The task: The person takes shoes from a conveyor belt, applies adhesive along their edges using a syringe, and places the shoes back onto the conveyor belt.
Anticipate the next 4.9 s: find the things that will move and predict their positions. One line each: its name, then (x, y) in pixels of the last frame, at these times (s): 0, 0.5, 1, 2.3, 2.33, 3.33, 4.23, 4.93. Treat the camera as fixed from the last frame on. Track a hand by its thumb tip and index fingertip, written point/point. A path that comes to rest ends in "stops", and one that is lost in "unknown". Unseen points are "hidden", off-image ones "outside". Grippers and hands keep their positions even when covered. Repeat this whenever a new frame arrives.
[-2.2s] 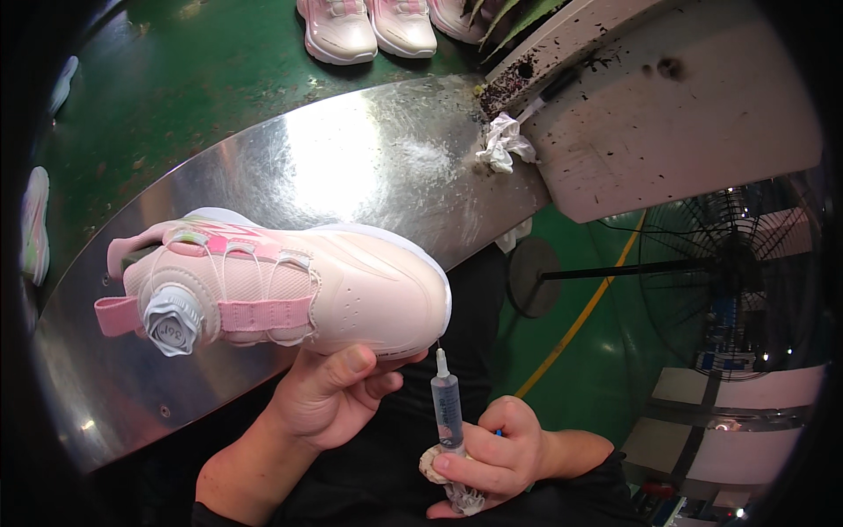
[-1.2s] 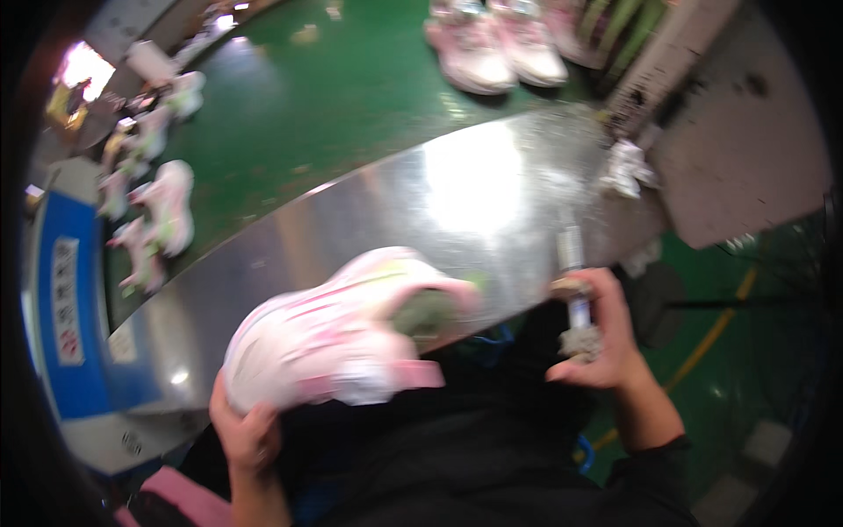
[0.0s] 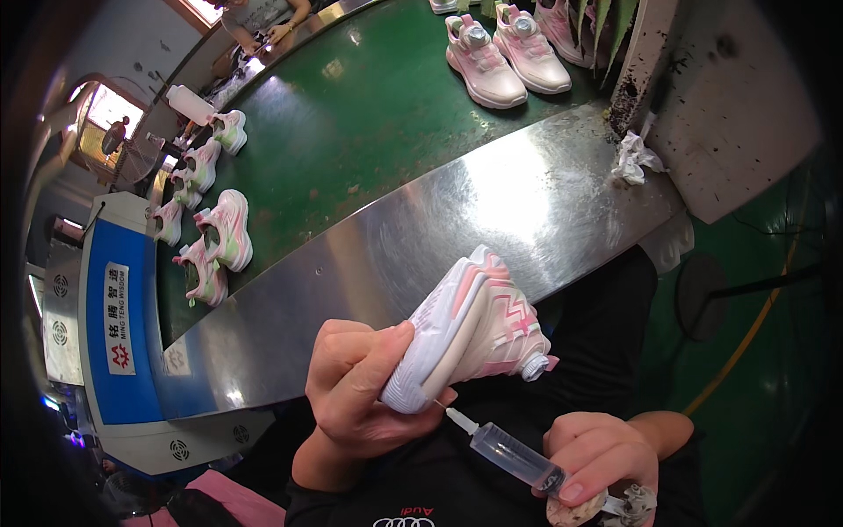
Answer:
clear adhesive syringe: (514, 456) (501, 448) (505, 459) (549, 208) (549, 209) (553, 198) (573, 234) (549, 227)
pink and white sneaker: (468, 329) (464, 329) (467, 334) (410, 176) (414, 145) (460, 75) stops
pink and white sneaker: (228, 229) (228, 229) (228, 229) (228, 229) (228, 229) (233, 224) (324, 265) (401, 261)
left hand: (450, 378)/(413, 328) (449, 382)/(410, 327) (453, 389)/(413, 333) (395, 236)/(408, 213) (401, 202)/(414, 184) (226, 241)/(218, 232) (277, 259)/(284, 244) (350, 228)/(377, 198)
right hand: outside/(566, 500) outside/(552, 491) outside/(557, 502) (532, 286)/(553, 211) (530, 286)/(552, 212) (523, 284)/(546, 215) (549, 320)/(558, 250) (551, 338)/(533, 221)

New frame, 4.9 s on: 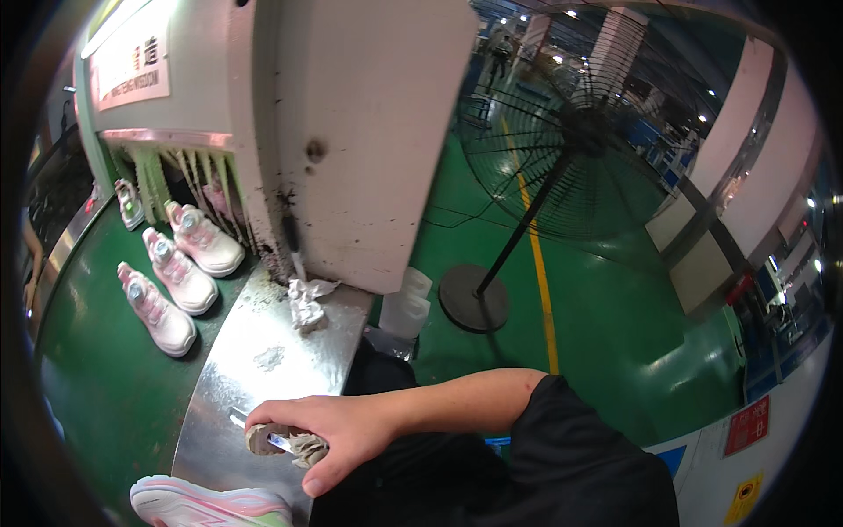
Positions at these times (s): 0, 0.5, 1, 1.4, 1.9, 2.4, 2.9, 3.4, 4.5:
clear adhesive syringe: (258, 430) (243, 511) outside outside (233, 525) (239, 510) (249, 503) (261, 506) (322, 511)
pink and white sneaker: (211, 505) outside outside outside outside outside (155, 510) (185, 511) (213, 511)
left hand: (170, 498)/(168, 462) outside/(170, 500) outside/(186, 516) outside/(185, 519) outside/(172, 509) outside/(158, 497) outside/(167, 483) (163, 525)/(163, 487) (154, 508)/(161, 488)
right hand: (317, 498)/(253, 425) (352, 456)/(220, 508) (254, 514)/outside outside (304, 524)/(220, 523) (327, 517)/(241, 503) (338, 502)/(260, 497) (353, 514)/(276, 503) (417, 512)/(338, 513)

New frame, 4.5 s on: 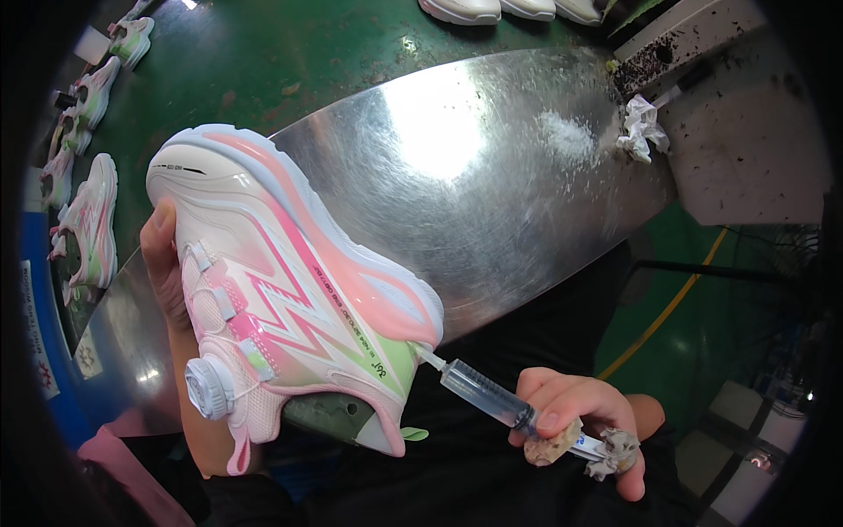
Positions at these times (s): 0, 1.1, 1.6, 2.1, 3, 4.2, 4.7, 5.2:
clear adhesive syringe: (490, 397) (464, 349) (444, 361) (442, 380) (433, 412) (603, 450) (588, 434) (565, 425)
pink and white sneaker: (292, 290) (274, 310) (252, 332) (281, 350) (321, 358) (405, 349) (414, 326) (407, 300)
left hand: (160, 199)/(205, 170) (203, 395)/(180, 313) (178, 379)/(169, 349) (228, 429)/(209, 381) (337, 474)/(335, 403) (486, 407)/(485, 305) (493, 379)/(505, 293) (490, 367)/(525, 306)
right hand: (644, 496)/(540, 431) (581, 485)/(501, 383) (552, 500)/(476, 399) (541, 514)/(470, 417) outside/(487, 445) outside/(634, 506) outside/(582, 495) (526, 517)/(542, 482)

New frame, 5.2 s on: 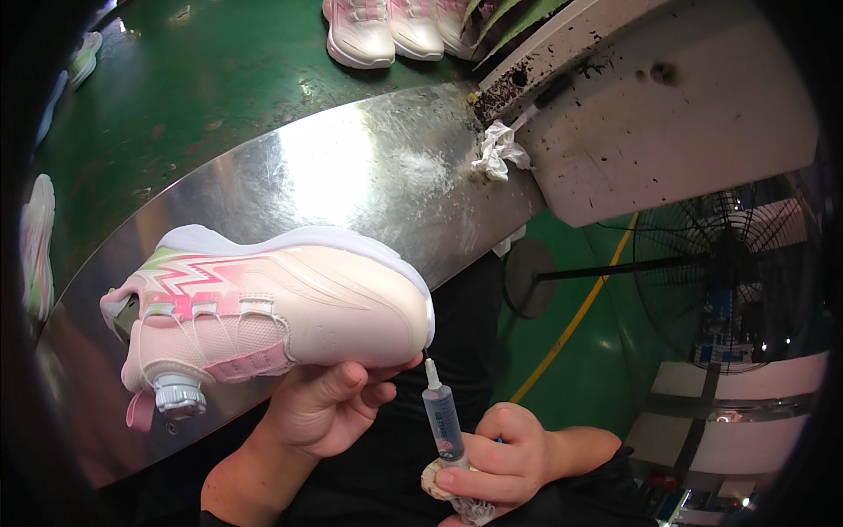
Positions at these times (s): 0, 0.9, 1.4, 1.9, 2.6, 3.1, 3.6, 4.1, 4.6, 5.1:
clear adhesive syringe: (445, 424) (524, 404) (412, 211) (424, 199) (413, 196) (445, 198) (445, 216) (409, 253) (272, 447) (240, 418)
pink and white sneaker: (270, 314) (280, 292) (227, 276) (329, 25) stops
pink and white sneaker: (37, 248) (37, 248) (37, 248) (37, 248) (45, 219) (166, 318) (169, 310) (163, 330) (89, 401) (78, 403)
left hand: (348, 369)/(375, 316) (361, 370)/(389, 326) (240, 399)/(227, 304) (106, 211)/(110, 198) unknown
right hand: (439, 517)/(432, 477) (456, 504)/(516, 457) (376, 284)/(411, 205) (379, 280)/(420, 203) (366, 282)/(405, 203) (407, 291)/(441, 203) (413, 315)/(440, 209) (578, 433)/(445, 254) (723, 492)/outside (696, 490)/(312, 492)

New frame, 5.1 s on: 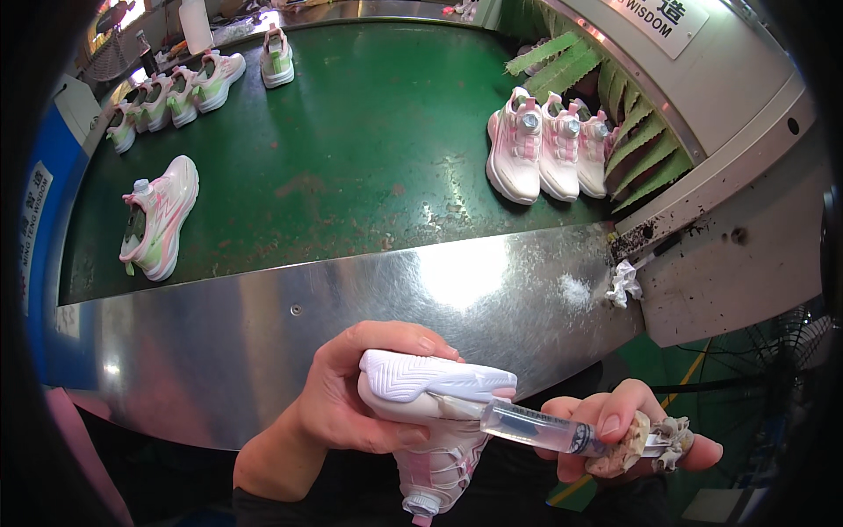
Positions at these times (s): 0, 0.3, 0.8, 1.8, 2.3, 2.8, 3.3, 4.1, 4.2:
clear adhesive syringe: (537, 428) (533, 430) (537, 412) (513, 405) (515, 430) (519, 441) (514, 440) (500, 417) (498, 418)
pink and white sneaker: (439, 422) (431, 421) (424, 403) (407, 367) (404, 366) (409, 358) (410, 359) (372, 379) (361, 380)
left hand: (426, 441)/(424, 347) (418, 443)/(418, 348) (394, 405)/(393, 306) (314, 306)/(355, 269) (308, 268)/(351, 259) (311, 262)/(352, 252) (327, 260)/(366, 256) (297, 402)/(277, 351) (285, 392)/(261, 341)
right hand: (717, 438)/(614, 433) (716, 455)/(614, 441) (692, 460)/(598, 426) (641, 467)/(551, 416) (635, 486)/(551, 443) (626, 495)/(555, 456) (611, 501)/(548, 456) (570, 507)/(521, 436) (567, 509)/(518, 438)

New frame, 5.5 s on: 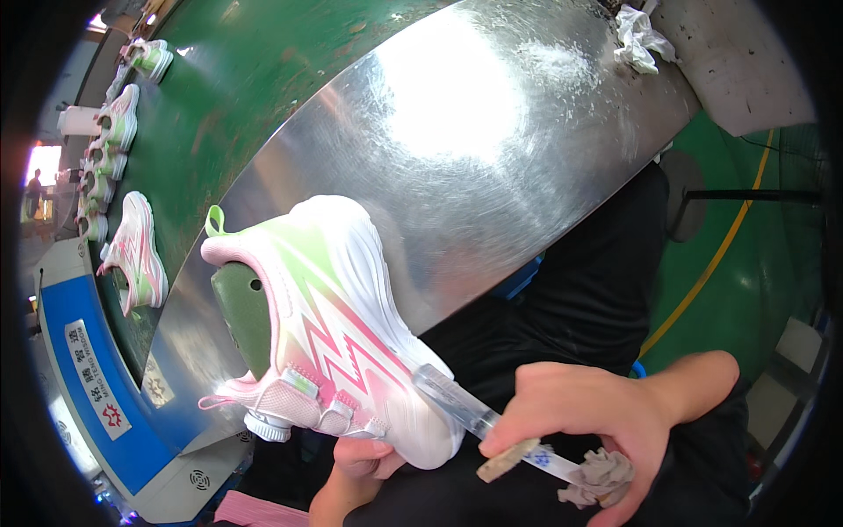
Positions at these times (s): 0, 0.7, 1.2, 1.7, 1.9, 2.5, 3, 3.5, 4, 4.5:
clear adhesive syringe: (458, 402) (615, 424) (619, 400) (595, 388) (591, 383) (589, 373) (588, 371) (588, 366) (589, 360) (643, 386)
pink and white sneaker: (336, 336) (386, 323) (395, 300) (391, 274) (391, 263) (390, 248) hidden hidden hidden (372, 241)
left hand: (376, 448)/(387, 375) (480, 384)/(492, 284) (490, 340)/(484, 230) (487, 323)/(503, 257) (482, 317)/(517, 260) (489, 305)/(522, 242) unknown
right hand: outside/(495, 457) outside/(645, 497) outside/(621, 489) (568, 501)/(572, 453) (564, 499)/(574, 442) (552, 474)/(560, 434) (551, 470)/(564, 431) unknown

